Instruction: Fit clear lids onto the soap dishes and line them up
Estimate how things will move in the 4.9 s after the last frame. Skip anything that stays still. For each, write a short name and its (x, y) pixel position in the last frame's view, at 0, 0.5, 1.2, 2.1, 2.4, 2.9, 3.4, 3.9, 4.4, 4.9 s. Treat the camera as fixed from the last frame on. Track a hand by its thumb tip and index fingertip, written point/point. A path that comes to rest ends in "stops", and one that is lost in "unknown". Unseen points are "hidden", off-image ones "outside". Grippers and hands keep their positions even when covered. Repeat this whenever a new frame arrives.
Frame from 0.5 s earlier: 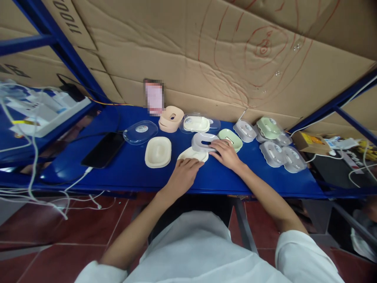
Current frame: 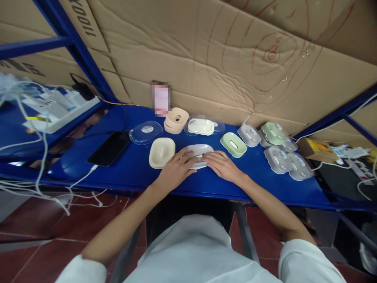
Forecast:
lavender slotted soap tray: (199, 155) (202, 152) (207, 147) (208, 149) (215, 160) (212, 157) (209, 157) stops
clear lid with sticker: (196, 127) (200, 128) (205, 145) (208, 150) (215, 163) (212, 158) stops
green slotted soap tray: (233, 144) (233, 144) (233, 144) (232, 141) (220, 146) (213, 137) stops
left hand: (195, 169)/(198, 159) (202, 128)/(204, 118) (206, 156)/(210, 152) (201, 163)/(208, 160) (205, 171)/(213, 171) (208, 178)/(213, 164) (206, 170)/(209, 156) (202, 179)/(203, 160) (194, 172)/(204, 158) (196, 170)/(207, 157)
right hand: (208, 166)/(201, 161) (208, 165)/(203, 158) (211, 161)/(210, 147) (229, 149)/(229, 138) (223, 154)/(218, 149) (214, 177)/(210, 156) (212, 177)/(206, 159) (211, 176)/(206, 159) (211, 175)/(206, 161) (213, 175)/(207, 164)

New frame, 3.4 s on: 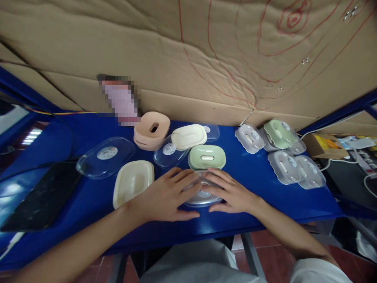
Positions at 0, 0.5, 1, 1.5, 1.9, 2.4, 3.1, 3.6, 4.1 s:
lavender slotted soap tray: (203, 191) (200, 190) (199, 191) (202, 187) (202, 188) (217, 177) (257, 135) stops
clear lid with sticker: (204, 189) (201, 187) (201, 188) (204, 185) (204, 186) (219, 173) (259, 132) stops
green slotted soap tray: (207, 157) (207, 157) (207, 157) (207, 157) (207, 157) (207, 157) (207, 157) (212, 161) (227, 148)
clear lid with sticker: (170, 152) (170, 152) (170, 152) (170, 152) (170, 152) (170, 152) (170, 152) (181, 154) (175, 151)
left hand: (200, 209)/(203, 186) (196, 218)/(195, 188) (185, 206)/(196, 188) (188, 202)/(200, 185) (187, 199)/(201, 186) (194, 200)/(201, 172) (175, 166)/(182, 152) (179, 165)/(184, 153) (168, 167)/(184, 157)
right hand: (209, 212)/(200, 188) (208, 208)/(199, 188) (208, 208)/(199, 190) (210, 205)/(201, 193) (211, 205)/(199, 196) (226, 189)/(224, 172) (221, 168)/(217, 152) (216, 173)/(211, 161) (227, 159)/(226, 151)

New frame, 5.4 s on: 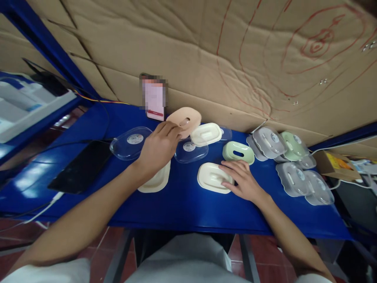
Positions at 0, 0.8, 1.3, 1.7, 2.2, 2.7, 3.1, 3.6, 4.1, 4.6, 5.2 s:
green slotted soap tray: (238, 153) (238, 153) (238, 153) (238, 153) (238, 153) (237, 153) (187, 159) (180, 153) (199, 162) (226, 163) (222, 159)
peach slotted soap tray: (184, 122) (214, 173) (212, 173) (211, 170) (211, 167) (214, 173) (220, 190) (242, 153) (243, 142) stops
clear lid with sticker: (191, 149) (191, 149) (193, 150) (211, 162) (212, 163) (214, 170) (221, 187) (244, 150) (245, 139) stops
cream soap dish base: (206, 134) (206, 134) (206, 134) (206, 134) (206, 134) (206, 134) (206, 134) (206, 134) (206, 134) (206, 134) (211, 170)
left hand: (179, 136)/(184, 131) (202, 181)/(206, 179) (191, 158)/(199, 147) (204, 176)/(215, 171) (208, 178)/(218, 175) (202, 186)/(214, 176) (207, 200)/(218, 191) (201, 168)/(201, 154) (208, 181)/(216, 170) (199, 159)/(199, 142) (200, 172)/(205, 170)
right hand: (223, 181)/(220, 166) (219, 192)/(212, 180) (220, 188)/(216, 172) (218, 182)/(222, 161) (221, 180)/(219, 168) (240, 164)/(239, 154) (236, 185)/(226, 165) (238, 167)/(245, 151) (230, 173)/(227, 159) (232, 177)/(230, 170) (227, 174)/(224, 167)

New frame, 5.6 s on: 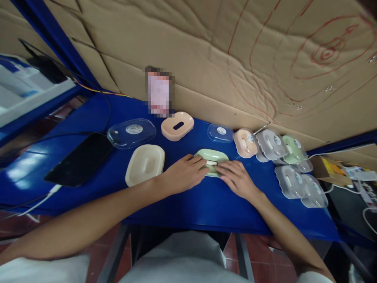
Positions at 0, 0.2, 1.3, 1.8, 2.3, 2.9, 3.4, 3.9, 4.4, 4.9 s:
green slotted soap tray: (211, 162) (207, 163) (209, 159) (209, 158) (210, 154) (222, 135) stops
clear lid with sticker: (220, 133) (220, 133) (210, 154) (209, 155) (211, 151) (223, 132) stops
cream soap dish base: (145, 165) (145, 165) (145, 165) (145, 165) (145, 165) (198, 158) (216, 159) (211, 168) (209, 169) hidden
peach slotted soap tray: (177, 126) (177, 126) (177, 126) (177, 126) (177, 126) (177, 126) (193, 140) (210, 156) stops
clear lid with sticker: (132, 133) (132, 133) (132, 133) (132, 133) (132, 133) (132, 133) (132, 133) (132, 133) (132, 133) (167, 138)
left hand: (202, 174)/(203, 172) (200, 174)/(202, 171) (201, 169)/(209, 151) (201, 168)/(208, 154) (199, 163)/(203, 151) (200, 169)/(208, 165) (186, 148)/(192, 147) (200, 166)/(210, 166) (194, 157)/(197, 156) (166, 153)/(174, 132)
right hand: (222, 173)/(215, 164) (224, 154)/(224, 139) (221, 169)/(217, 155) (216, 173)/(217, 160) (218, 167)/(217, 155) (212, 179)/(204, 164) (218, 173)/(212, 168) (215, 173)/(210, 161) (216, 173)/(208, 163) (216, 171)/(214, 155)

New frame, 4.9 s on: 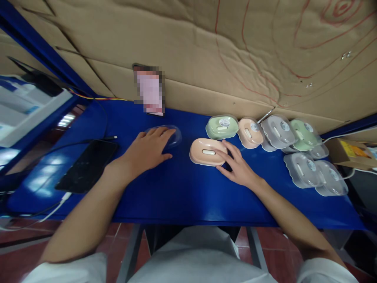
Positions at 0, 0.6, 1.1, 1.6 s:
clear lid with sticker: (164, 137) (182, 126) (210, 150) (209, 150)
left hand: (166, 152)/(172, 131) (182, 133)/(182, 122) (204, 163)/(208, 149) (200, 164)/(202, 150)
right hand: (219, 166)/(215, 150) (218, 167)/(225, 141) (219, 167)/(219, 145) (218, 166)/(218, 145)

